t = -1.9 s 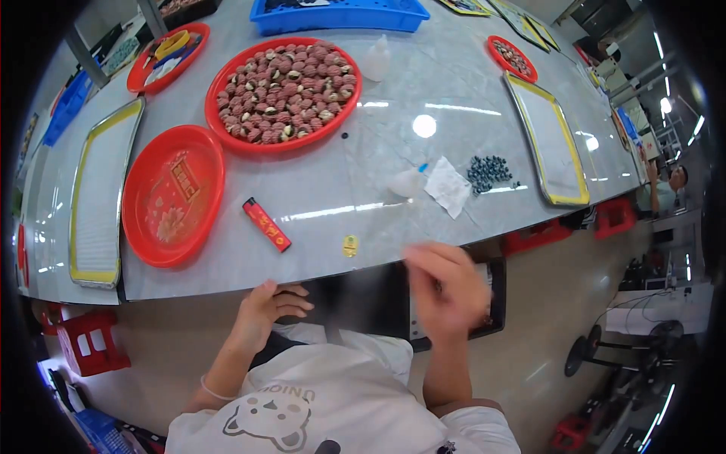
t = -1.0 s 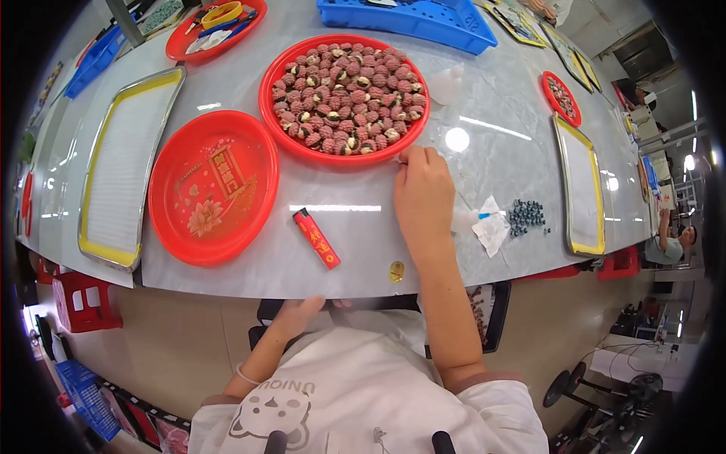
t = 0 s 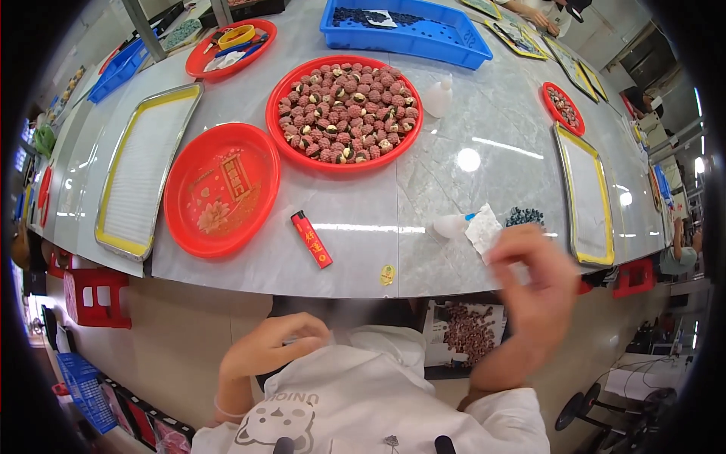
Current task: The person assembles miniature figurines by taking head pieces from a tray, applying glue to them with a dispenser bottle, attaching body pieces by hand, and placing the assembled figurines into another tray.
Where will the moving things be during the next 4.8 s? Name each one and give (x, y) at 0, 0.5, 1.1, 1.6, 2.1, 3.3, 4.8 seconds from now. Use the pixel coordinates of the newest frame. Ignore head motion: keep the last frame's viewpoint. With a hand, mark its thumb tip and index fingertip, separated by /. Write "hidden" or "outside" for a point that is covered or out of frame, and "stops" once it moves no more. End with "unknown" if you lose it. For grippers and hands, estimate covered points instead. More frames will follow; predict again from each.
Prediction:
glue bottle with blue needle tip: (451, 225) (451, 225) (451, 225) (472, 231) (489, 243) (470, 264) (439, 212)
pink-haired figurine head: hidden hidden (346, 116) (319, 126) (394, 282) (394, 279) (386, 282)
left hand: (318, 344)/(325, 336) (324, 140)/(325, 147) (357, 120)/(349, 108) (341, 138)/(337, 123) (397, 272)/(397, 249) (397, 267)/(394, 242) (397, 260)/(396, 239)
right hand: (493, 261)/(499, 248) (514, 169)/(512, 163) (490, 233)/(491, 214) (454, 237)/(463, 223) (499, 268)/(505, 234) (473, 285)/(496, 255) (467, 268)/(468, 249)

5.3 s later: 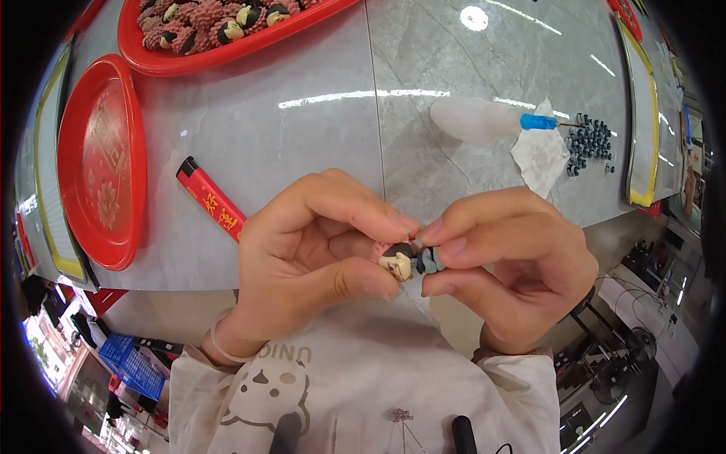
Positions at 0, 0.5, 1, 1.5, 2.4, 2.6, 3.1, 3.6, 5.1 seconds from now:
glue bottle with blue needle tip: (479, 120) (479, 120) (479, 120) (479, 120) (574, 236) (563, 285) (587, 254) (476, 99) (462, 104)
pink-haired figurine head: (396, 260) (400, 249) (215, 242) (86, 229) stops
blue-grey figurine body: (428, 261) (422, 250) (241, 237) (83, 217) stops
pink-haired figurine head: hidden hidden hidden (254, 135) (396, 228) (398, 228) (393, 226) (323, 226) (412, 260)
left hand: (391, 294)/(388, 223) (394, 289)/(380, 227) (86, 111)/(94, 53) (174, 126)/(178, 90) (369, 265)/(380, 187) (373, 265)/(384, 191) (370, 257)/(381, 187) (363, 246)/(364, 190) (406, 307)/(396, 222)
right hand: (425, 286)/(462, 246) (416, 269)/(441, 252) (595, 251)/(591, 206) (480, 151)/(492, 105) (620, 309)/(603, 176) (564, 356)/(606, 231) (594, 326)/(618, 223) (456, 125)/(487, 74) (431, 288)/(471, 267)

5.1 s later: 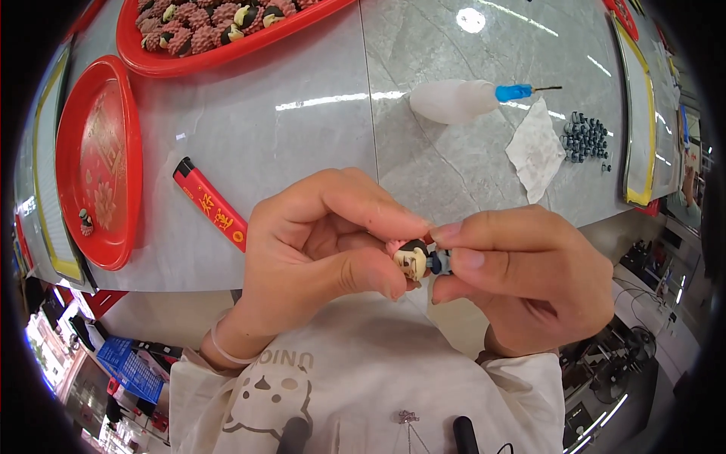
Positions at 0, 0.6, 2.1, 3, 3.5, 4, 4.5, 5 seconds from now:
glue bottle with blue needle tip: (457, 100) (457, 100) (582, 236) (553, 305) (580, 170) (468, 111) stops
pink-haired figurine head: (410, 259) (395, 241) (87, 154) stops
blue-grey figurine body: (440, 262) hidden (87, 168) stops
pink-haired figurine head: hidden hidden (373, 211) (384, 223) (383, 215) (369, 219) (392, 223) (402, 242)
blue-grey figurine body: hidden hidden hidden hidden hidden hidden (579, 224) (433, 245)
left hand: (402, 303)/(392, 219) (411, 298)/(404, 219) (367, 227)/(376, 172) (375, 245)/(377, 185) (366, 237)/(383, 182) (355, 237)/(359, 182) (376, 240)/(390, 181) (403, 267)/(384, 192)
right hand: (428, 286)/(468, 263) (399, 293)/(418, 263) (575, 292)/(597, 190) (489, 405)/(573, 272) (592, 220)/(597, 154) (576, 161)/(600, 149) (575, 234)/(595, 211) (430, 264)/(466, 241)

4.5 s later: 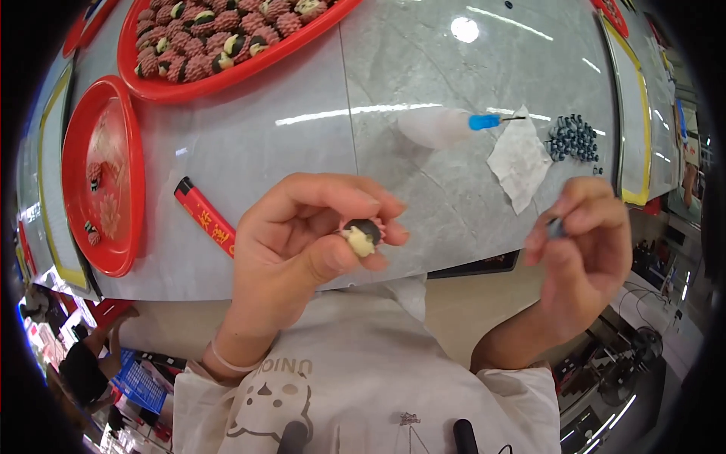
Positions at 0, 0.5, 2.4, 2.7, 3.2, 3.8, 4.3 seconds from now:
pink-haired figurine head: (362, 236) (387, 250) (394, 263) (396, 264) (401, 265) (423, 249) (111, 159)
blue-grey figurine body: (556, 228) (414, 254) (418, 274) (418, 276) (404, 294) (405, 273) (97, 161)
left hand: (345, 252)/(362, 199) (364, 275)/(357, 209) (358, 324)/(349, 247) (363, 320)/(351, 248) (351, 328)/(371, 221) (322, 244)/(366, 189) (93, 179)/(85, 136)
right hand: (552, 238)/(571, 214) (402, 273)/(429, 251) (393, 285)/(418, 267) (390, 286)/(418, 270) (379, 314)/(406, 242) (370, 274)/(405, 234) (428, 294)/(479, 262)

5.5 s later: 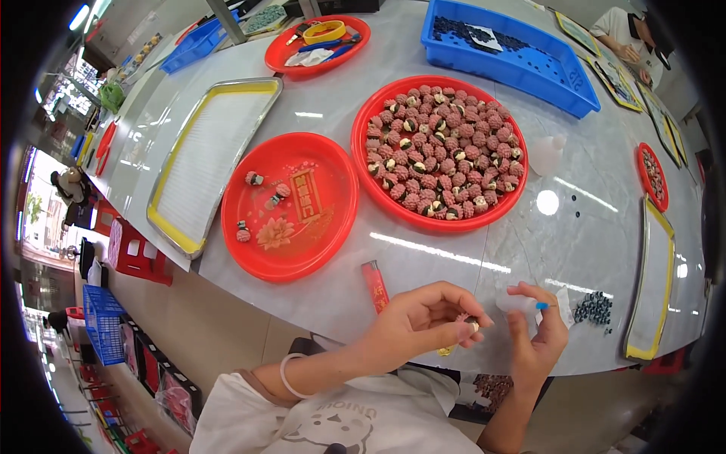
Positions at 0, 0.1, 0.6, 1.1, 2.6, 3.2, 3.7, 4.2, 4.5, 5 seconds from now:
glue bottle with blue needle tip: (518, 303) (527, 320) (554, 334) (535, 343) (517, 301) stops
pink-haired figurine head: (471, 325) (470, 330) (451, 339) (454, 342) (479, 327) (473, 332) (441, 325) (431, 332) (434, 335) (459, 340)
blue-grey figurine body: hidden hidden hidden hidden hidden hidden (614, 323) (606, 326) (606, 320) (513, 343)
left hand: (464, 338)/(479, 315) (467, 339)/(479, 317) (453, 333)/(468, 313) (457, 333)/(468, 314) (473, 328)/(487, 320) (469, 335)/(483, 325) (455, 331)/(462, 316) (460, 334)/(461, 319) (459, 335)/(461, 320) (467, 336)/(469, 313)
right hand: (511, 314)/(523, 290) (519, 323)/(530, 302) (547, 372)/(576, 330) (541, 387)/(556, 337) outside outside (375, 439)/(364, 430) (605, 333)/(617, 327) (607, 325)/(617, 320) (517, 384)/(535, 362)

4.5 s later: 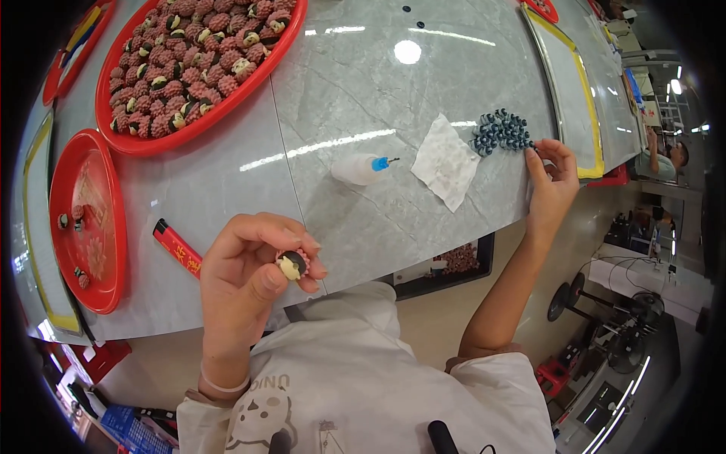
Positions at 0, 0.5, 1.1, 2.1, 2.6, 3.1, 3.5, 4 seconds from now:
glue bottle with blue needle tip: (360, 169) (360, 169) (360, 169) (360, 169) (360, 169) (352, 177) (413, 231) (430, 230)
pink-haired figurine head: (293, 263) (322, 257) (340, 276) (114, 216) (62, 193) stops
blue-grey figurine body: (533, 146) (328, 287) (356, 277) (107, 221) (61, 202) stops
pink-haired figurine head: hidden hidden hidden hidden hidden (187, 123) (277, 257) (287, 259)
left hand: (276, 275)/(289, 238) (282, 275)/(292, 224) (298, 303)/(297, 249) (62, 153)/(74, 97) (241, 57)/(234, 39) (187, 150)/(191, 95) (264, 268)/(277, 227) (273, 270)/(288, 227)
right hand: (534, 152)/(545, 143) (427, 301)/(440, 257) (339, 299)/(351, 267) (410, 310)/(408, 255) (439, 234)/(437, 221) (377, 195)/(380, 151) (450, 256)/(416, 179) (481, 253)/(465, 168)

